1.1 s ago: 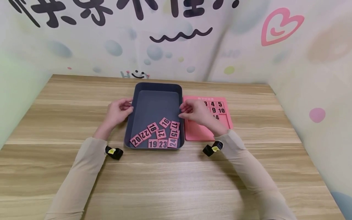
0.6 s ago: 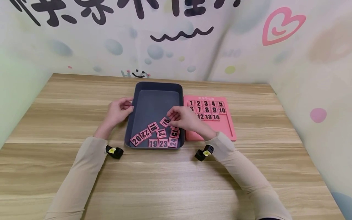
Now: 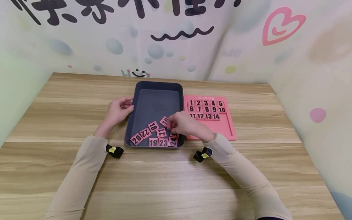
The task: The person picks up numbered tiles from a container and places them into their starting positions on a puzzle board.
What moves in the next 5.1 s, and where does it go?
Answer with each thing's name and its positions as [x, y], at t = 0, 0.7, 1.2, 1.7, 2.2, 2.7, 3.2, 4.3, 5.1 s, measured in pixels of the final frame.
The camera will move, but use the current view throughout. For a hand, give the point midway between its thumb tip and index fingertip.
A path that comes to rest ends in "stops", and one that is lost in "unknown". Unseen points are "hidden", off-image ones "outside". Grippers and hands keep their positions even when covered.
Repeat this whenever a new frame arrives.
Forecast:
pink number 15 tile: [174, 134] [174, 132] [174, 130] [174, 130] [177, 121] [193, 120] [209, 125] [214, 128] [225, 126]
right hand: [170, 130] [170, 129] [169, 131] [170, 130] [171, 122] [189, 119] [205, 124] [214, 131] [224, 128]

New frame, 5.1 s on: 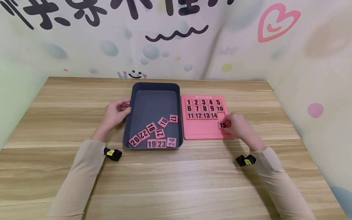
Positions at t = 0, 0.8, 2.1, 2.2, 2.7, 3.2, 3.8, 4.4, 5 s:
pink number 15 tile: [223, 125] [222, 116] stops
pink number 16 tile: [163, 122] [163, 122] [163, 122] [163, 122] [163, 122] [164, 121] [162, 121] [188, 117] [192, 122]
right hand: [222, 127] [224, 116] [167, 114] [165, 116] [160, 119] [161, 122] [161, 121] [186, 119] [192, 124]

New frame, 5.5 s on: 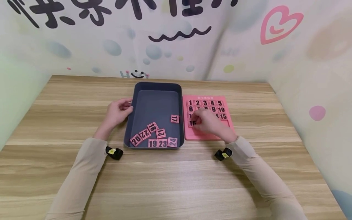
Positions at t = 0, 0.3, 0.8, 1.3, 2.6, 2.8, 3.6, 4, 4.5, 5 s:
pink number 17 tile: [175, 119] [175, 119] [175, 119] [172, 118] [165, 118] [170, 114] [202, 123] [205, 128] [204, 127] [200, 123]
right hand: [191, 122] [180, 113] [167, 115] [167, 116] [164, 118] [169, 115] [201, 125] [203, 128] [203, 129] [202, 125]

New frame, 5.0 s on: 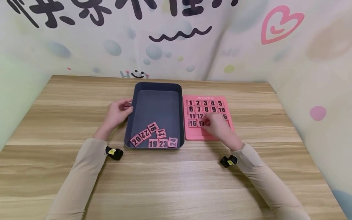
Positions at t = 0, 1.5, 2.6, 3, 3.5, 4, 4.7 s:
pink number 18 tile: [153, 128] [153, 127] [175, 119] [197, 122] [210, 127] [212, 127] [210, 124]
right hand: [202, 125] [150, 126] [174, 119] [196, 123] [209, 128] [211, 128] [211, 125]

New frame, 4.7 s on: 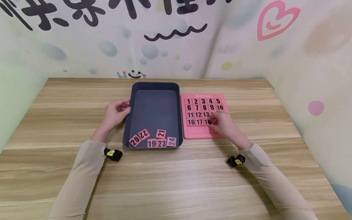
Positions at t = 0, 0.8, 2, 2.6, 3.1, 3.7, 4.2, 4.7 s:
pink number 19 tile: [152, 144] [152, 144] [151, 143] [152, 137] [179, 125] [211, 123] [217, 122] [215, 121]
right hand: [209, 123] [179, 120] [150, 141] [154, 136] [180, 127] [212, 124] [218, 123] [216, 123]

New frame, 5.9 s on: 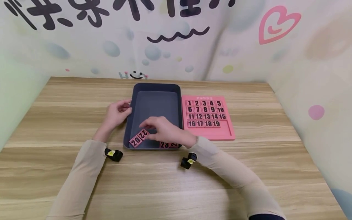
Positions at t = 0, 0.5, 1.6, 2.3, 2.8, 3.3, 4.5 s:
pink number 20 tile: [135, 141] [135, 141] [144, 135] [187, 123] [212, 124] [225, 124] hidden
right hand: [142, 132] [131, 141] [143, 135] [186, 123] [212, 125] [224, 125] [203, 117]

